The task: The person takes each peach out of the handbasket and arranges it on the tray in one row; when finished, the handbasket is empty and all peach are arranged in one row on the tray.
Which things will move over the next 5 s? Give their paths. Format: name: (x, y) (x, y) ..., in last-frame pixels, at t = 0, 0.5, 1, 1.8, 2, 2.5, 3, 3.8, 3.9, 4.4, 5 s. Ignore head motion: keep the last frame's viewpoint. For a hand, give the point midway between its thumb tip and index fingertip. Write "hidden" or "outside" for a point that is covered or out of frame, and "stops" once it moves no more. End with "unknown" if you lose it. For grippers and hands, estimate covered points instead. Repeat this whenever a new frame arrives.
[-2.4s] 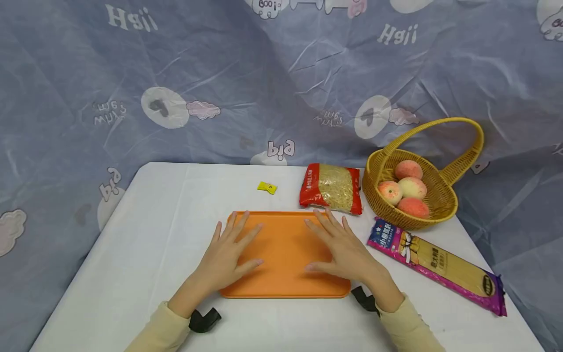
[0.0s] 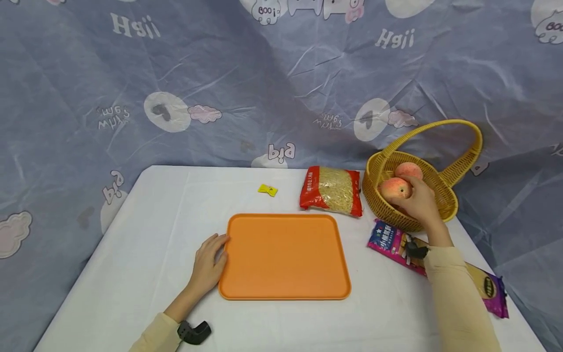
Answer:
pink and yellow peach: (395, 190) (393, 196) (308, 220) (243, 242) (240, 243) (239, 243) (243, 242) (240, 243) (240, 243) (243, 242) (238, 243)
right hand: (403, 187) (403, 194) (316, 217) (248, 241) (246, 242) (248, 242) (248, 242) (243, 244) (243, 244) (245, 242) (241, 245)

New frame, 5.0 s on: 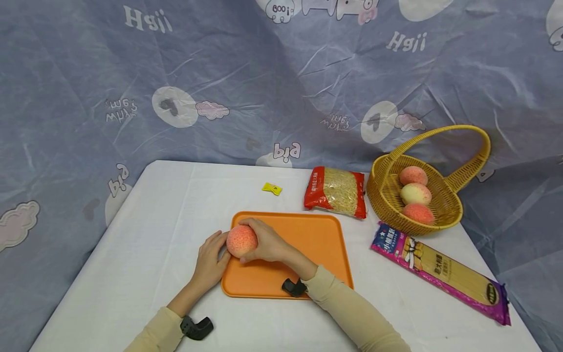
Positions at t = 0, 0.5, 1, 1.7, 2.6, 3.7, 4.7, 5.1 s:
pink peach: (419, 214) (419, 214) (419, 214) (419, 214) (415, 208) (345, 214) (276, 237) (274, 241)
right hand: (245, 242) (264, 238) (384, 206) (428, 202) (419, 205) (353, 211) (280, 235) (278, 239)

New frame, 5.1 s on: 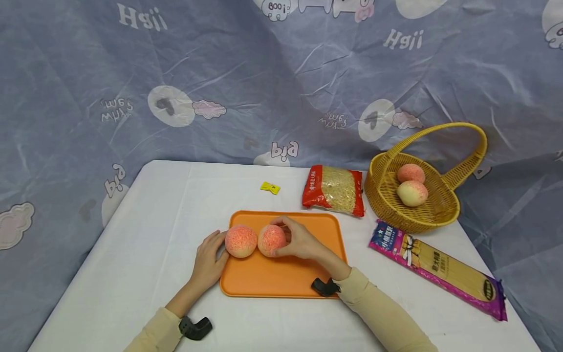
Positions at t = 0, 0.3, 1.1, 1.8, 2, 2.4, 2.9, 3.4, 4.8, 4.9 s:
pale yellow and pink peach: (413, 193) (413, 193) (413, 193) (411, 193) (411, 192) (409, 190) (404, 190) (411, 186) (305, 242) (304, 241)
right hand: (277, 238) (276, 239) (377, 201) (426, 182) (424, 184) (421, 188) (417, 187) (423, 184) (313, 240) (313, 240)

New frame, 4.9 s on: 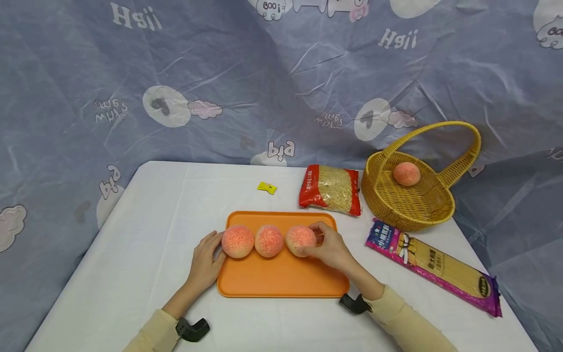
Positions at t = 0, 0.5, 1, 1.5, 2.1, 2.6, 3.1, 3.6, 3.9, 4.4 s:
pink peach: (406, 174) (406, 174) (406, 174) (406, 174) (406, 174) (406, 172) (407, 172) (421, 158) (425, 178) (353, 227)
right hand: (310, 239) (309, 240) (371, 208) (440, 149) (426, 151) (419, 166) (419, 169) (433, 154) (436, 175) (364, 226)

